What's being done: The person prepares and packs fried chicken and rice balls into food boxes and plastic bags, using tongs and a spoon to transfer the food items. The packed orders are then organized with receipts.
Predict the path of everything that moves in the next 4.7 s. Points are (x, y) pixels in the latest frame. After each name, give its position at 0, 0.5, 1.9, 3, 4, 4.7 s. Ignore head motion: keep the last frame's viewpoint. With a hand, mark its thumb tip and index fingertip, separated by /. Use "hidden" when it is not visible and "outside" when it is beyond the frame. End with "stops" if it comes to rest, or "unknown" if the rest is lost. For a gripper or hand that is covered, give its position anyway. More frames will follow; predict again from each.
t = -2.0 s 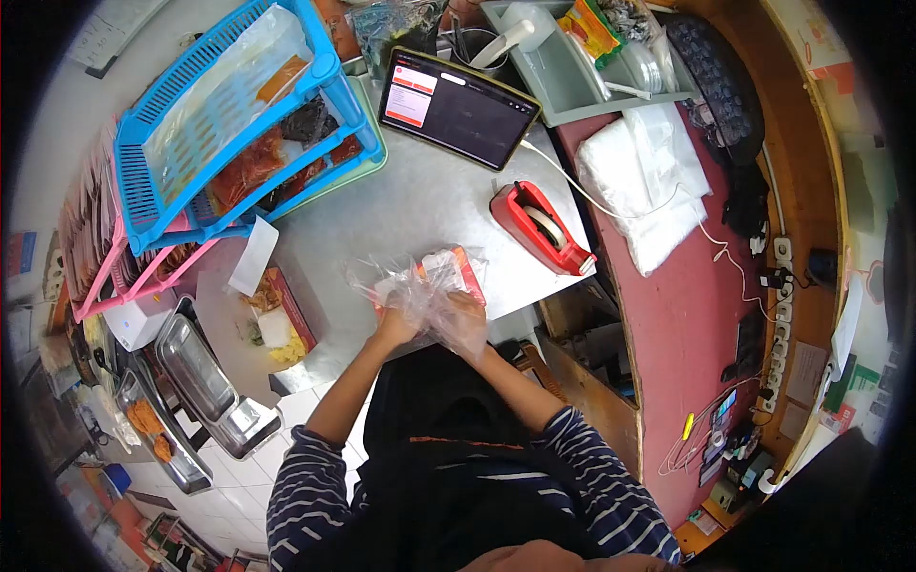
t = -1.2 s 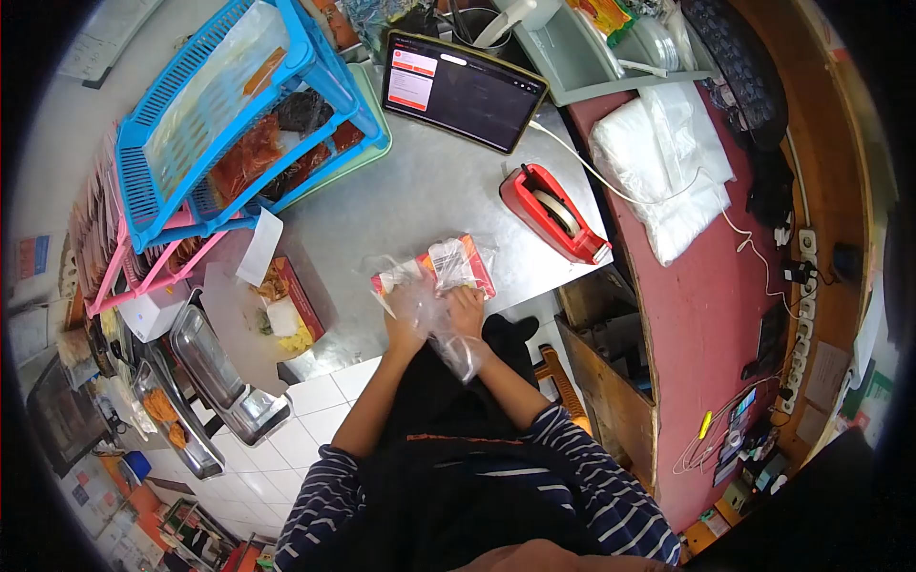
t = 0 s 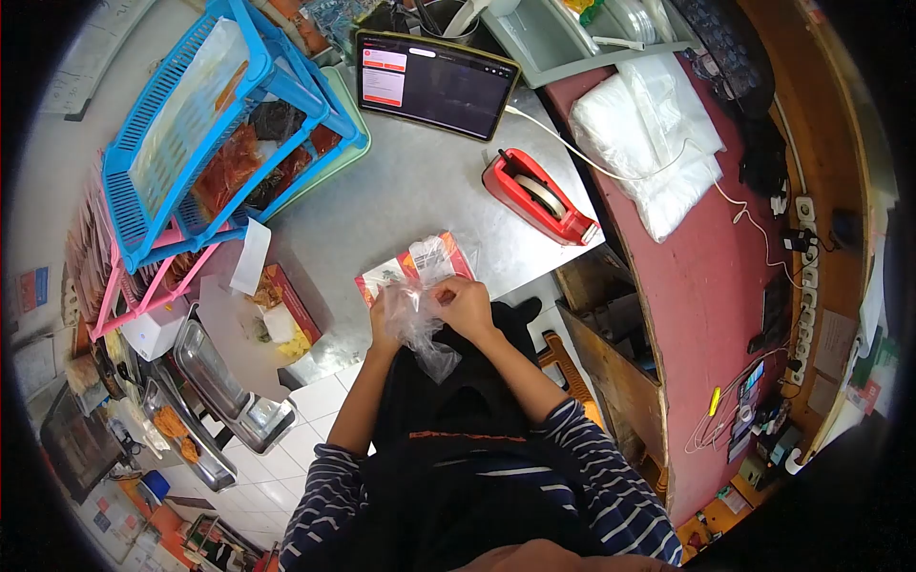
food box in a clear plastic bag: (417, 273) (416, 271) (426, 271) (709, 346) (718, 339) (718, 339)
white paper receipt: hidden hidden hidden hidden (771, 454) (737, 383)
left hand: (413, 302)/(407, 288) (412, 300)/(410, 292) (418, 283)/(374, 265) (735, 352)/(741, 329) (765, 454)/(772, 454) (735, 386)/(740, 379)
right hand: (431, 298)/(436, 295) (432, 291)/(433, 285) (577, 217)/(580, 199) (700, 433)/(696, 432) (691, 466)/(688, 464) (710, 428)/(709, 426)

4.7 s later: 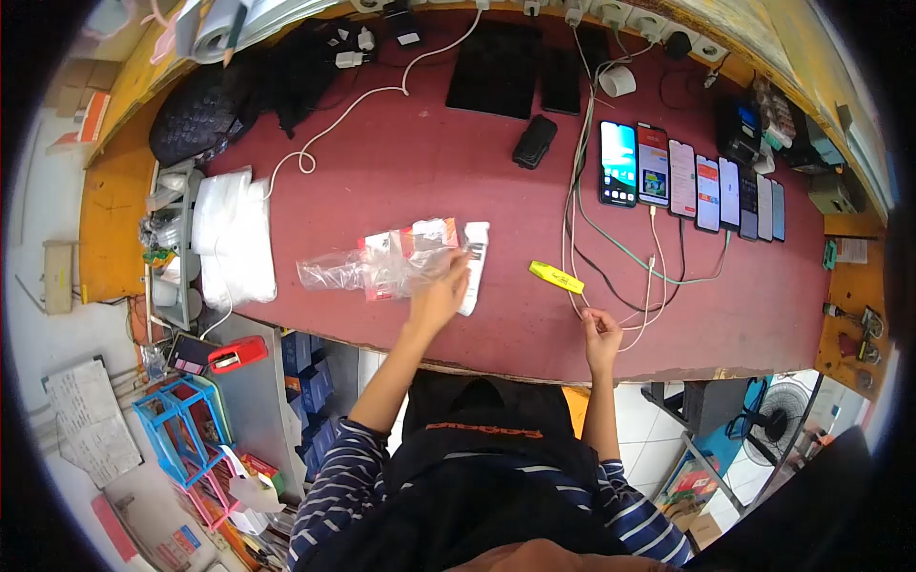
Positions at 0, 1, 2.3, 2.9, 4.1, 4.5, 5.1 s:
white paper receipt: (472, 267) (450, 268) (450, 276) hidden hidden hidden hidden
left hand: (468, 276)/(470, 258) (447, 265)/(435, 239) (424, 296)/(429, 268) (540, 531)/(559, 528) outside outside outside
right hand: (586, 313)/(585, 311) (434, 251)/(448, 247) (500, 333)/(500, 328) (423, 518)/(420, 514) outside outside outside

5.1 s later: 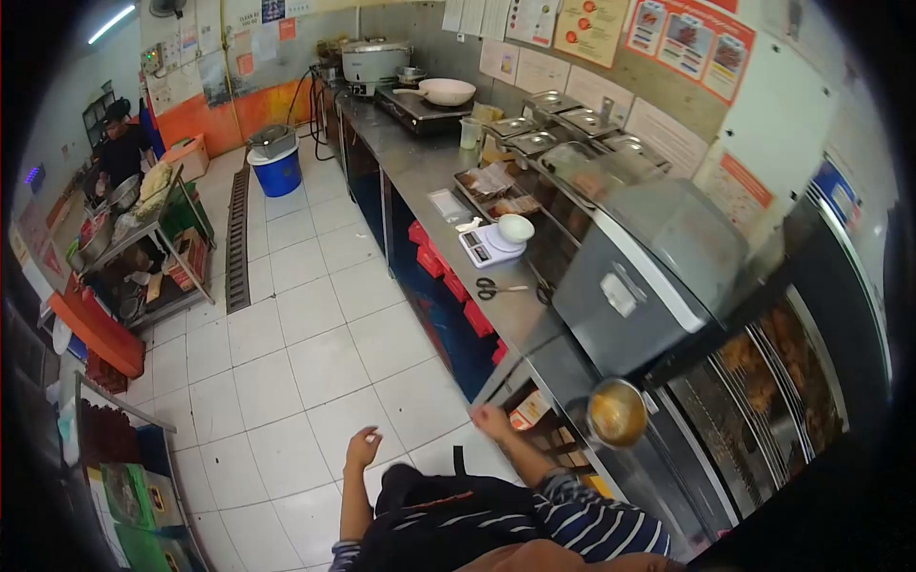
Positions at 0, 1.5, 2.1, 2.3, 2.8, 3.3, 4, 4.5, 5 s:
small clear plastic pouch: hidden (452, 207) (456, 193) (460, 196) (453, 186) (440, 159) (441, 141) (439, 122) (422, 121)
steel pan lid: (532, 142) (532, 142) (532, 142) (532, 142) (532, 142) (532, 142) (532, 142) (528, 145) (448, 156)
left hand: (379, 437)/(375, 429) (445, 211)/(464, 199) (465, 197)/(464, 204) (462, 195)/(465, 200) (451, 189)/(450, 194) (443, 153)/(443, 154) (430, 138)/(435, 144) (438, 127)/(448, 117) (423, 116)/(427, 116)
right hand: (473, 414)/(475, 416) (457, 212)/(459, 216) (447, 189)/(453, 189) (471, 238)/(480, 242) (458, 184)/(465, 185) (442, 163)/(442, 166) (443, 142)/(443, 141) (501, 116)/(504, 116) (443, 124)/(444, 122)

